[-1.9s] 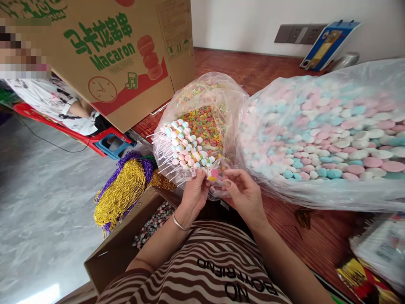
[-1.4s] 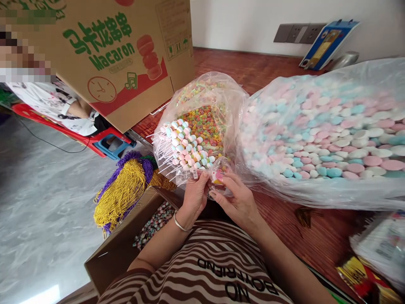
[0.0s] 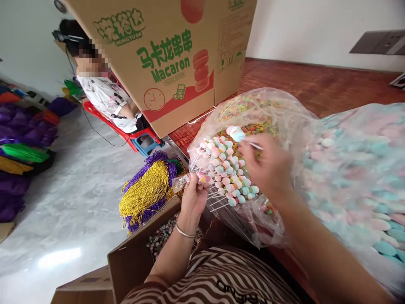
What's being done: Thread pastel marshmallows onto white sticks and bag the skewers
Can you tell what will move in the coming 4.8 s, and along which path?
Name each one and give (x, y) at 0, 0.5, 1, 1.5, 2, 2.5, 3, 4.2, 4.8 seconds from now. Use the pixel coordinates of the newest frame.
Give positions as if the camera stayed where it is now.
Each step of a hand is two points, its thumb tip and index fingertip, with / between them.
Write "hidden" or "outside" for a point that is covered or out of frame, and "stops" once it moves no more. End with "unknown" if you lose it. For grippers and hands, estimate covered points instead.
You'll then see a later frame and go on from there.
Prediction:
clear printed candy wrapper: (189, 181) (217, 189) (228, 189) (237, 192) (254, 192) (262, 190) (280, 190) (281, 183) (285, 187)
pastel marshmallow skewer: (240, 136) (274, 208) (281, 210) (280, 221) (282, 218) (277, 212) (296, 216) (299, 214) (302, 215)
left hand: (194, 169)/(195, 179) (221, 177)/(220, 186) (237, 182)/(230, 192) (247, 188)/(235, 187) (265, 187)/(256, 186) (274, 181)/(272, 182) (307, 200)/(298, 197) (302, 180)/(299, 192) (297, 183)/(302, 182)
right hand: (243, 147)/(240, 146) (333, 226)/(327, 223) (327, 255)/(335, 252) (327, 276)/(327, 266) (319, 268)/(290, 249) (299, 259)/(290, 239) (304, 247)/(285, 244) (314, 247)/(298, 247) (320, 245)/(311, 253)

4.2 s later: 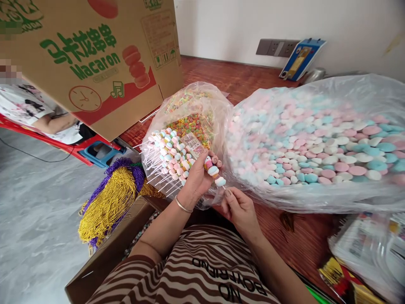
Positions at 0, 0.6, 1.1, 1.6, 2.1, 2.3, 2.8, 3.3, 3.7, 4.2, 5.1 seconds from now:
clear printed candy wrapper: (199, 153) (203, 156) (200, 154) (200, 146) (199, 151) (199, 153) (205, 148) (202, 150) (206, 147) stops
left hand: (210, 147)/(212, 157) (208, 151)/(213, 149) (203, 146)/(207, 159) (199, 140)/(205, 145) (201, 137)/(205, 151) (201, 142)/(207, 153) (213, 150)/(209, 152) (209, 149)/(212, 154) (207, 148)/(217, 157) (210, 142)/(212, 142) (206, 137)/(217, 145)
right hand: (225, 191)/(219, 196) (226, 188)/(223, 196) (221, 191)/(218, 186) (227, 187)/(218, 195) (227, 191)/(223, 182) (226, 189)/(222, 185) (225, 192)/(216, 193) (228, 190)/(227, 182) (229, 189)/(227, 200) (228, 190)/(224, 193) (229, 192)/(227, 184)

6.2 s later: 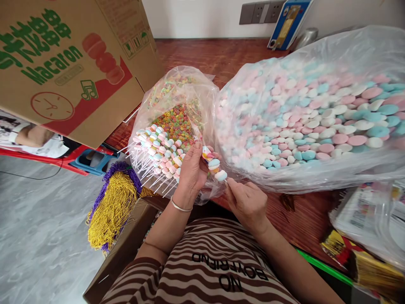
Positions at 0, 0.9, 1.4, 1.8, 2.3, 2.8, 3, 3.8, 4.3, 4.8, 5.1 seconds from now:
clear printed candy wrapper: (200, 145) (201, 146) (193, 146) (194, 146) (193, 143) (199, 144) (199, 143) (215, 140) (216, 140) (214, 144) (214, 145)
pastel marshmallow skewer: (214, 165) (218, 166) (214, 166) (213, 170) (210, 169) (212, 167) (214, 166) (223, 156) (224, 159) (223, 163) (223, 163)
left hand: (203, 138)/(206, 149) (214, 154)/(216, 148) (193, 132)/(200, 129) (194, 132)/(202, 137) (192, 133)/(202, 136) (207, 134)/(210, 142) (204, 138)/(215, 144) (209, 148)/(215, 147) (217, 166)/(219, 158) (219, 170)/(221, 168) (221, 172)/(221, 170)
right hand: (226, 185)/(222, 180) (235, 182)/(230, 183) (231, 183)/(227, 191) (226, 186)/(222, 191) (220, 186)/(213, 197) (223, 183)/(218, 181) (224, 178)/(218, 189) (232, 171)/(224, 180) (233, 176)/(225, 183) (231, 179)/(228, 190) (231, 178)/(231, 192)

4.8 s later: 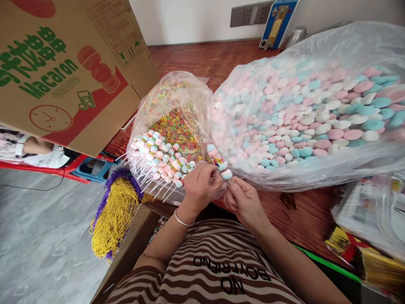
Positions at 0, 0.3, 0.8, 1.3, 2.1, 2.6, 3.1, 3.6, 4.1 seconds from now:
clear printed candy wrapper: (210, 147) (210, 148) (213, 149) (211, 151) (211, 160) (196, 156) (197, 152) (199, 151) (196, 154)
pastel marshmallow skewer: (220, 165) (220, 165) (220, 167) (218, 170) (222, 177) (212, 173) (212, 171) (215, 173) (211, 171)
left hand: (217, 172)/(218, 170) (219, 174)/(219, 172) (217, 171)/(215, 169) (221, 169)/(216, 156) (213, 163)/(223, 160) (209, 146)/(211, 153) (204, 152)/(212, 155) (211, 154)/(216, 159) (207, 154)/(211, 158)
right hand: (229, 181)/(227, 192) (228, 180)/(229, 194) (226, 183)/(222, 193) (224, 188)/(223, 197) (222, 180)/(221, 185) (228, 191)/(224, 187) (226, 187)/(223, 188) (225, 193)/(215, 178) (228, 193)/(222, 184)

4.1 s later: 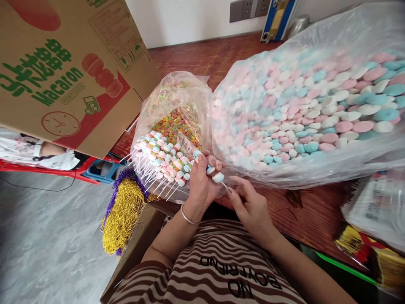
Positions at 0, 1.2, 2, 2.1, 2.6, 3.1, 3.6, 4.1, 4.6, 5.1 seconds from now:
clear printed candy wrapper: (194, 153) (199, 154) (214, 145) (213, 146) (212, 148) (209, 151) (206, 149) (210, 144) (249, 129) (263, 137)
pastel marshmallow skewer: (210, 170) (213, 171) (223, 162) (223, 163) (222, 163) (220, 166) (220, 167) (218, 164) (254, 148) (267, 154)
left hand: (204, 152)/(209, 156) (203, 151)/(212, 150) (215, 169)/(218, 165) (216, 170)/(218, 165) (218, 173)/(222, 173) (216, 175)/(220, 174) (213, 172)/(213, 172) (220, 146)/(225, 150) (252, 154)/(244, 145) (260, 159)/(267, 158)
right hand: (228, 191)/(222, 182) (224, 183)/(222, 192) (231, 179)/(229, 187) (230, 179)/(228, 188) (231, 180)/(229, 190) (227, 185)/(223, 187) (230, 183)/(226, 187) (226, 183)/(227, 194) (259, 172)/(252, 178) (272, 177)/(264, 184)

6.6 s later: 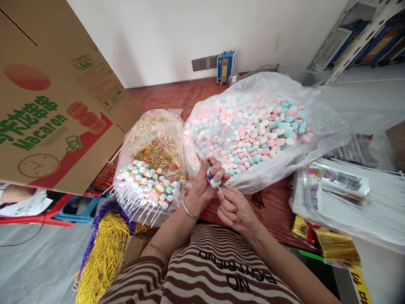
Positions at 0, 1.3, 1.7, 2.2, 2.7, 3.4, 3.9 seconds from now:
clear printed candy wrapper: (202, 161) (199, 159) (214, 151) (216, 148) (212, 156) (207, 162) (216, 149)
pastel marshmallow skewer: (210, 175) (209, 172) (222, 162) (222, 160) (220, 166) (213, 174) (220, 159)
left hand: (206, 154)/(213, 163) (199, 145)/(205, 152) (217, 161)/(220, 162) (216, 171)/(219, 170) (218, 177)/(220, 178) (205, 148)/(215, 155) (223, 172)/(219, 166)
right hand: (222, 185)/(219, 196) (218, 190)/(218, 196) (232, 179)/(229, 186) (231, 182)/(227, 189) (229, 183)/(227, 193) (222, 190)/(220, 199) (227, 180)/(224, 186)

